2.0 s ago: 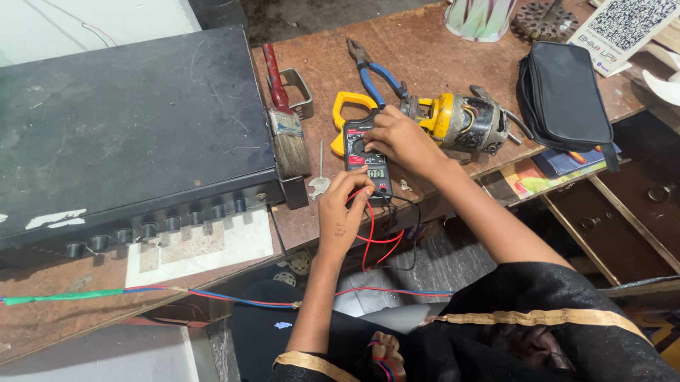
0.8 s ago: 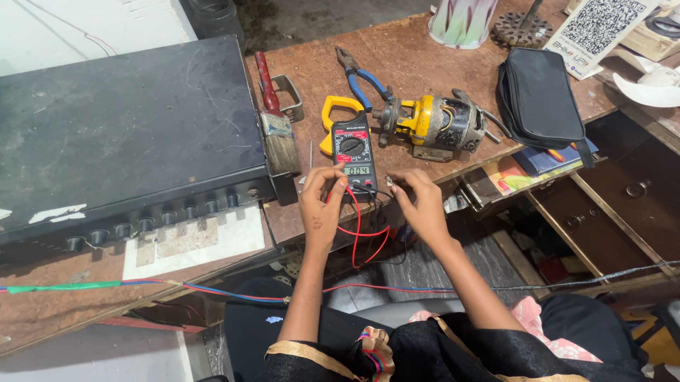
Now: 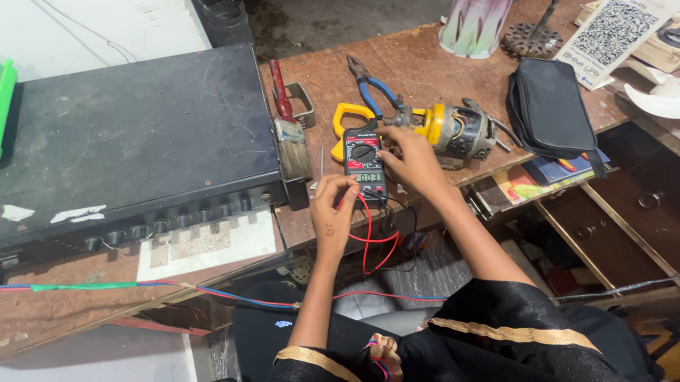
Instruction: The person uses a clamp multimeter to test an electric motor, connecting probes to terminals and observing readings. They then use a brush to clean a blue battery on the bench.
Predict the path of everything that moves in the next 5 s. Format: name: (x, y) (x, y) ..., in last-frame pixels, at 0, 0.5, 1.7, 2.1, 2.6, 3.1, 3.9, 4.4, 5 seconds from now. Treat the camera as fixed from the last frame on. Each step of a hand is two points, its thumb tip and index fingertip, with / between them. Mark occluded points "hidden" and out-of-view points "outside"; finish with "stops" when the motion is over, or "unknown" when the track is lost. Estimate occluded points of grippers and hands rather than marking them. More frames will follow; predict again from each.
red test probe with lead: (344, 196) (354, 203) (352, 197) (353, 198) (354, 197) (355, 195) (346, 193) (355, 214) (394, 204)
black test probe with lead: (389, 215) (389, 215) (389, 215) (389, 215) (389, 215) (389, 215) (389, 215) (392, 218) (469, 196)
left hand: (356, 188)/(354, 185) (367, 190)/(364, 187) (365, 189)/(362, 187) (366, 188)/(362, 186) (366, 187)/(363, 184) (367, 186)/(363, 183) (359, 184)/(357, 181) (368, 204)/(365, 201) (415, 197)/(411, 194)
right hand: (377, 155)/(377, 131) (397, 147)/(376, 147) (374, 160)/(380, 149) (375, 159)/(380, 149) (370, 159)/(383, 152) (372, 158)/(383, 151) (406, 191)/(403, 178) (388, 231)/(386, 210) (449, 189)/(446, 174)

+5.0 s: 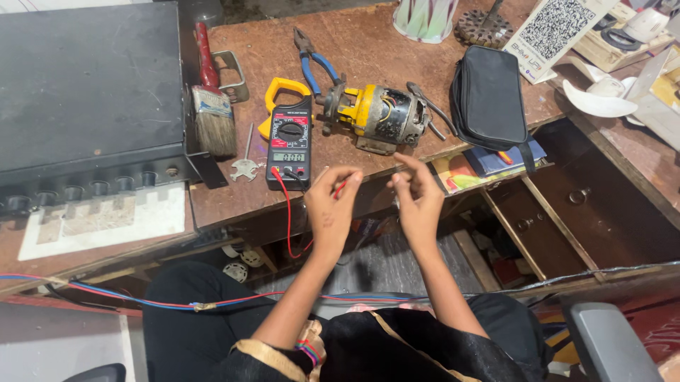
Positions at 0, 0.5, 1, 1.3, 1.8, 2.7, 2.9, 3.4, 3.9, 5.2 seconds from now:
red test probe with lead: (340, 189) (356, 155) (372, 130) (372, 130) (372, 129) (377, 134) (376, 135) (378, 136) (377, 146) (352, 161)
black test probe with lead: (402, 183) (434, 164) (412, 115) (413, 115) (415, 117) (414, 116) (413, 117) (410, 125) (393, 168) (350, 170)
left hand: (360, 182)/(358, 180) (373, 145)/(370, 143) (382, 130)/(378, 118) (387, 133)/(382, 118) (385, 133)/(385, 122) (386, 135)/(386, 127) (386, 135)/(387, 128) (387, 137)/(387, 129) (378, 138)/(384, 130) (324, 136)/(313, 131)
right hand: (395, 176)/(394, 162) (421, 153)/(420, 151) (404, 114)/(412, 103) (406, 114)/(410, 107) (407, 116)/(411, 110) (407, 116)/(410, 110) (405, 118)/(408, 111) (401, 123)/(408, 121) (385, 166)/(384, 155) (330, 169)/(343, 166)

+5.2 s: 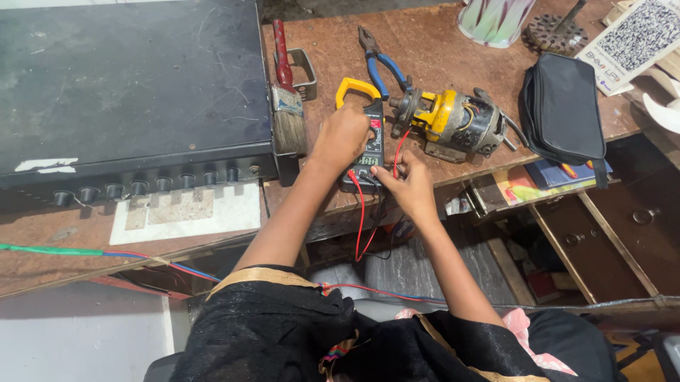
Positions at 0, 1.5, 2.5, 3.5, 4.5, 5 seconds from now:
red-handled paintbrush: (286, 92) (286, 92) (286, 92) (286, 92) (286, 92) (298, 51)
red test probe with lead: (397, 161) (392, 164) (396, 150) (401, 163) (404, 153) (406, 147)
left hand: (369, 135)/(358, 129) (362, 129)/(355, 131) (344, 117)/(338, 114) (351, 157)/(348, 132) (290, 70)/(280, 41) (294, 78)/(282, 26)
right hand: (375, 169)/(387, 166) (371, 168)/(386, 171) (376, 157)/(391, 150) (401, 173)/(398, 156) (389, 170)/(390, 162) (397, 159)/(396, 136)

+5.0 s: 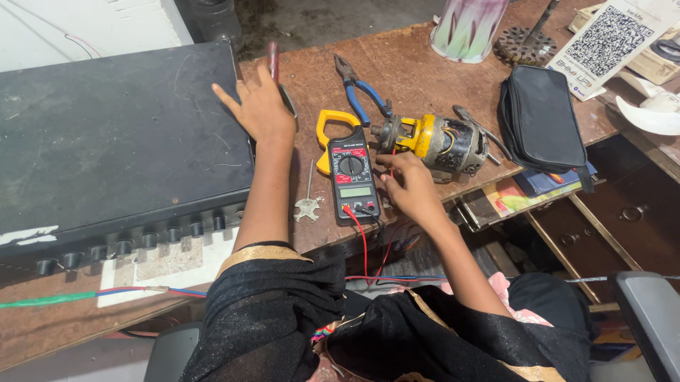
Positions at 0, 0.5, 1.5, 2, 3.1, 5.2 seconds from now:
red-handled paintbrush: (274, 90) (393, 61) (609, 173) (474, 222) (431, 205) outside
yellow and black electric motor: (436, 141) (436, 141) (435, 146) (438, 145) (421, 126) hidden
red test probe with lead: (392, 166) (421, 212) (421, 212) (421, 212) (421, 212) hidden
left hand: (275, 108)/(258, 60) (398, 90)/(381, 20) (416, 188)/(405, 125) (413, 182)/(399, 119) (397, 163)/(388, 114) unknown
right hand: (385, 178)/(382, 155) (395, 164)/(415, 116) (567, 155)/(598, 168) (467, 215)/(467, 195) (419, 192)/(442, 188) outside

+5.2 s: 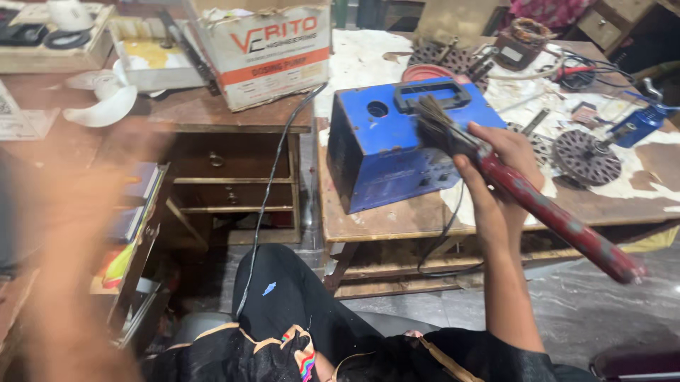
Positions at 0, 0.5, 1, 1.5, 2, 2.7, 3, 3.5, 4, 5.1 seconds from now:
red-handled paintbrush: (515, 186) (597, 160) (500, 238) (481, 215) (434, 253) (475, 279) (399, 269) (430, 224) (409, 251) (452, 269)
blue battery box with black handle: (409, 146) (416, 143) (414, 143) (415, 137) (413, 138) (412, 142) (414, 139) (385, 125) (380, 122) (380, 121)
right hand: (458, 163)/(480, 136) (543, 138)/(561, 121) (458, 214)/(460, 195) (462, 205)/(464, 177) (416, 227)/(411, 204) (446, 240)/(449, 220) (396, 247)/(397, 226) (429, 219)/(423, 196) (406, 234)/(397, 214) (419, 243)/(428, 232)

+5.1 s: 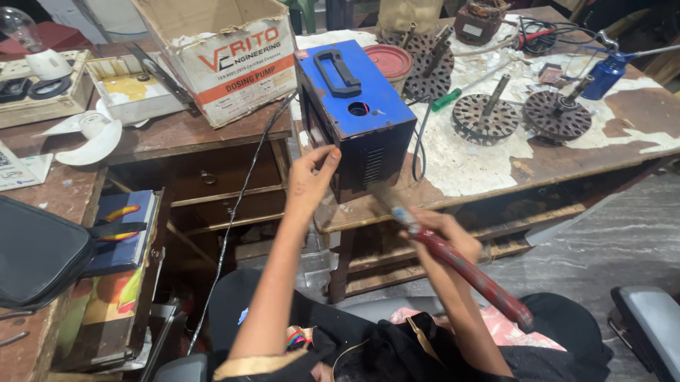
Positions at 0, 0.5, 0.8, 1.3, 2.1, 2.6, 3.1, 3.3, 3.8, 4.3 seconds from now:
red-handled paintbrush: (441, 247) (358, 143) (375, 141) (448, 51) (440, 147) (456, 193) (427, 195) (512, 205) (455, 205) (398, 218)
blue battery box with black handle: (353, 119) (348, 123) (350, 123) (359, 127) (358, 122) (366, 124) stops
left hand: (332, 142)/(328, 137) (327, 65)/(301, 45) (324, 64)/(292, 54) (315, 106)/(276, 104) (334, 127)/(304, 77) (338, 134)/(302, 92) (340, 140)/(303, 99) stops
right hand: (407, 228)/(413, 216) (350, 122)/(347, 100) (366, 114)/(367, 92) (407, 53)/(425, 37) (420, 121)/(426, 110) (435, 175)/(437, 162) (399, 189)/(406, 180) (479, 180)/(494, 178) (419, 185)/(431, 178) (359, 215)/(367, 181)

